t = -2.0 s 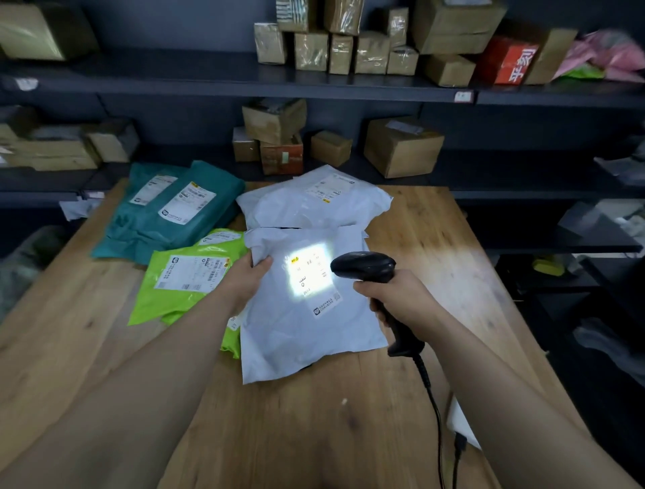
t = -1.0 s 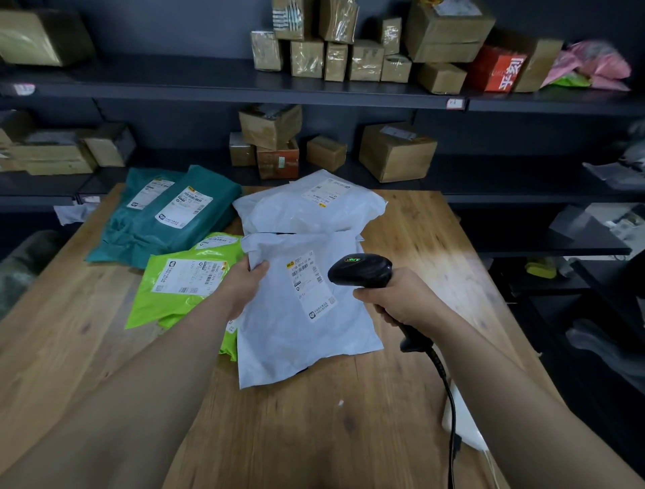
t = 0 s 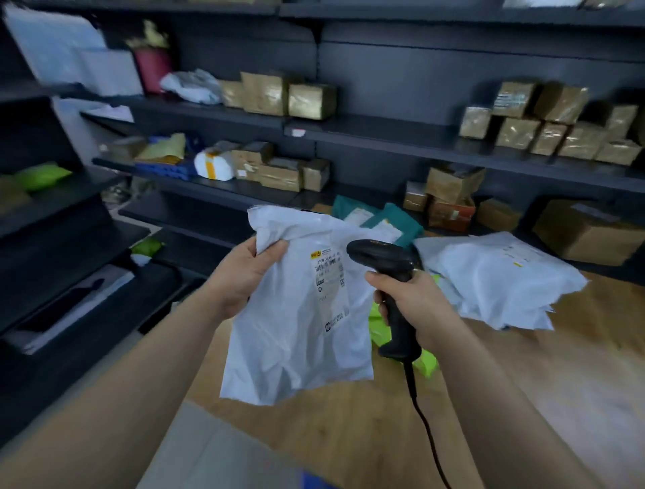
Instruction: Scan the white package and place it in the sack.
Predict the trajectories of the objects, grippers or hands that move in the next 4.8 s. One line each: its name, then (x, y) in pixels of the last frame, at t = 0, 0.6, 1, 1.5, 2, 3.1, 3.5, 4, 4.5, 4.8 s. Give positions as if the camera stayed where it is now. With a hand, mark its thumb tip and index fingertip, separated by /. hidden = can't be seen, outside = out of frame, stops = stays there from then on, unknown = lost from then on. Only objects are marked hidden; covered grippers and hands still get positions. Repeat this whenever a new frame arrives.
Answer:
black barcode scanner: (389, 267) (176, 236) (195, 217) (217, 226) (218, 251) (174, 260) (291, 341) (531, 331) (585, 264) (567, 270)
white plastic mailer package: (305, 305) (64, 279) (130, 234) (195, 245) (218, 304) hidden hidden hidden hidden hidden
white plastic mailer package: (509, 275) (509, 275) (509, 275) (509, 275) (509, 275) (509, 275) (509, 275) (509, 275) (509, 275) (495, 279)
left hand: (286, 243)/(294, 243) (65, 228)/(75, 232) (125, 207)/(131, 207) (199, 222)/(209, 231) (218, 289)/(222, 297) (165, 242)/(179, 243) (263, 298)/(283, 290) (420, 275)/(422, 268) (476, 243)/(470, 236) (479, 252)/(460, 239)
right hand: (365, 276)/(377, 292) (159, 242)/(163, 255) (182, 218)/(184, 226) (209, 229)/(208, 234) (212, 254)/(209, 259) (166, 259)/(163, 272) (273, 337)/(273, 351) (500, 324)/(498, 339) (560, 263)/(558, 272) (547, 266)/(548, 275)

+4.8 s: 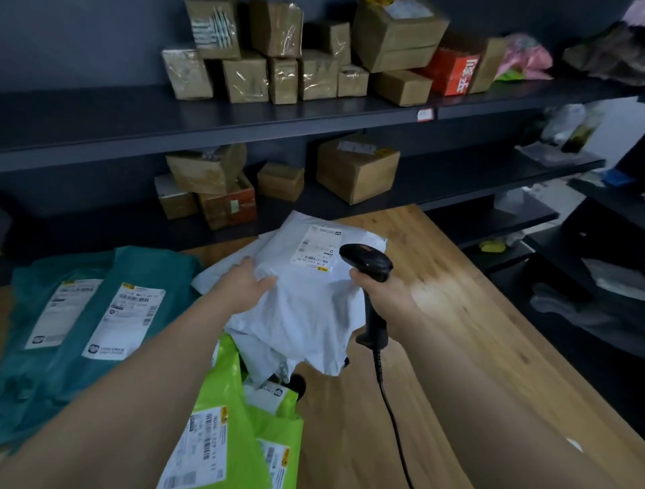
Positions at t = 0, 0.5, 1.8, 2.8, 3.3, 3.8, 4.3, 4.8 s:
black barcode scanner: (370, 265) (405, 281) (475, 400) (562, 448) (595, 458) (593, 462) outside hidden
white plastic mailer package: (307, 290) (332, 300) (436, 464) (414, 431) (417, 433) (418, 435) outside hidden
left hand: (275, 274)/(247, 259) (311, 257)/(310, 252) (420, 460)/(395, 452) (385, 424)/(370, 403) (388, 425)/(368, 405) (389, 433)/(368, 411) outside unknown
right hand: (351, 271)/(355, 277) (383, 287)/(387, 292) (462, 413)/(465, 421) (548, 478)/outside outside outside outside unknown

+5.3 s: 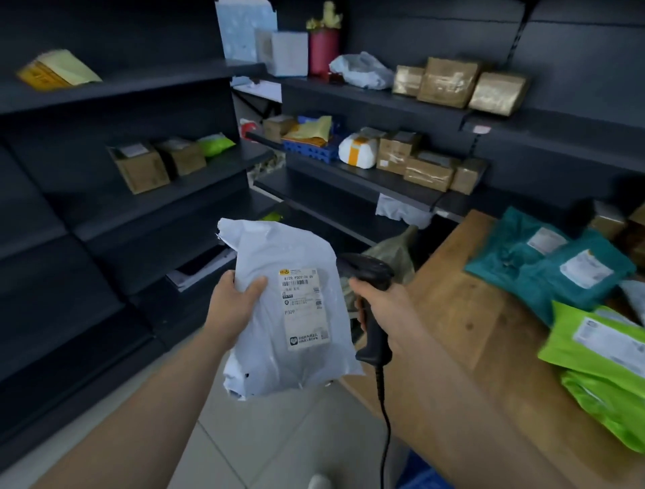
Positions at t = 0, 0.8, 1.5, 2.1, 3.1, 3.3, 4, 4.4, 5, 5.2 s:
black barcode scanner: (369, 274) (355, 215) (367, 251) (356, 263) (354, 259) (406, 310) outside outside outside outside
white plastic mailer package: (286, 305) (299, 212) (350, 270) (342, 290) (340, 263) (340, 263) hidden hidden hidden hidden
white plastic mailer package: (635, 295) (635, 295) (635, 295) (635, 295) (635, 295) (635, 295) (635, 295) (635, 295) outside outside
left hand: (264, 275)/(254, 276) (293, 199)/(289, 199) (346, 257)/(349, 255) (330, 279)/(328, 283) (345, 239)/(350, 242) (381, 271)/(388, 274) outside outside outside outside
right hand: (349, 281)/(355, 298) (344, 216)/(343, 225) (359, 250)/(355, 256) (349, 262)/(346, 267) (343, 258)/(335, 268) (387, 302)/(383, 316) outside outside outside outside

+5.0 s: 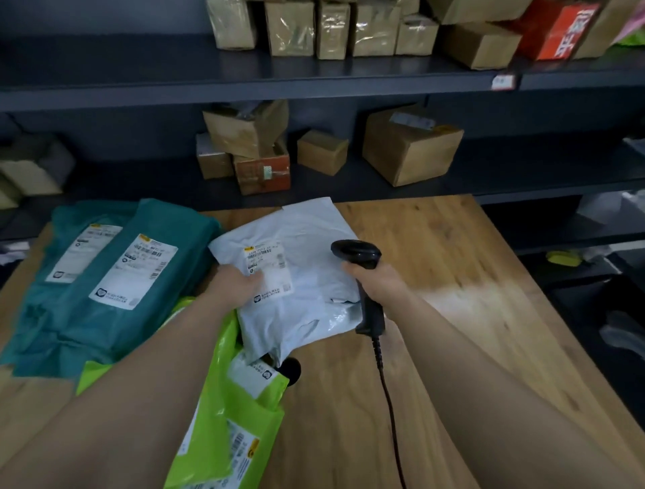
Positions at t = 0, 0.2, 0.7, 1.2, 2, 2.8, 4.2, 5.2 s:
black barcode scanner: (360, 257) (363, 259) (406, 314) (314, 471) outside outside hidden outside
white plastic mailer package: (294, 274) (296, 274) (303, 347) outside outside outside hidden outside
left hand: (261, 272)/(243, 284) (263, 266)/(252, 268) (277, 315)/(277, 294) (165, 470)/(175, 434) outside/(152, 482) outside/(173, 488) unknown
right hand: (343, 264)/(348, 271) (346, 265)/(351, 270) (382, 328)/(385, 332) outside outside outside unknown

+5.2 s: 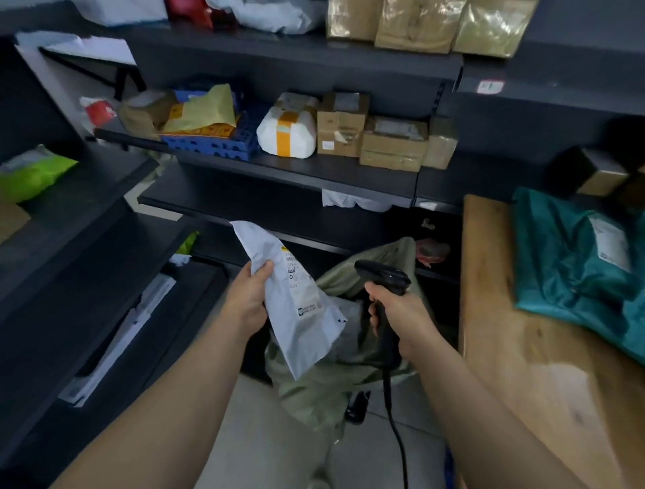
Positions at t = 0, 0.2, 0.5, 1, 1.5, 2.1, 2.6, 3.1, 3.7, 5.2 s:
black barcode scanner: (385, 280) (377, 269) (367, 277) (355, 299) (359, 315) outside hidden hidden outside outside
white plastic mailer package: (294, 300) (315, 287) (332, 302) (324, 316) stops
left hand: (274, 263)/(279, 257) (299, 255)/(302, 254) (318, 283)/(328, 285) (307, 315)/(306, 321) (305, 314)/(304, 310) outside outside outside outside outside
right hand: (364, 286)/(369, 304) (360, 273)/(362, 289) (353, 280)/(353, 291) (344, 303)/(345, 315) (340, 318)/(342, 341) outside unknown

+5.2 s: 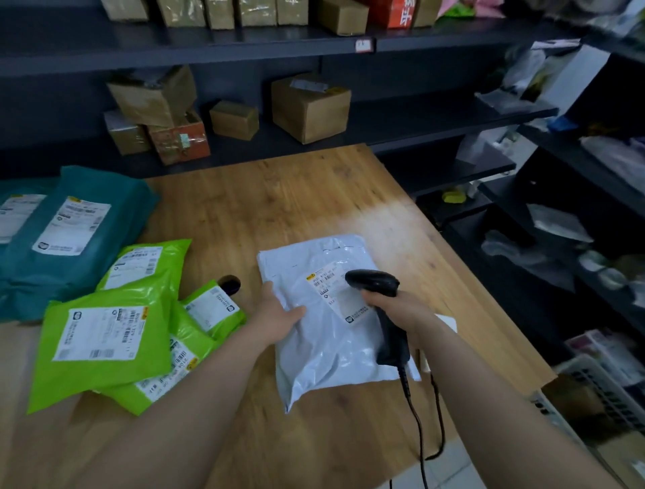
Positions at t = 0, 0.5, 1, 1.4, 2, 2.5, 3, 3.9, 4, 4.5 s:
black barcode scanner: (377, 286) (381, 289) (372, 288) (385, 289) (400, 290) (378, 284) (26, 469) outside outside outside
white plastic mailer package: (328, 313) (315, 324) (295, 310) (295, 312) (292, 316) (278, 327) outside outside outside outside
left hand: (305, 304)/(274, 285) (295, 300)/(278, 290) (275, 299)/(252, 291) (273, 299)/(253, 294) (267, 300)/(247, 297) (254, 315)/(233, 306) outside unknown
right hand: (361, 291)/(368, 297) (362, 301)/(368, 309) (359, 307)/(374, 318) (372, 310)/(388, 321) (386, 311)/(407, 325) (361, 304)/(380, 320) outside outside outside outside

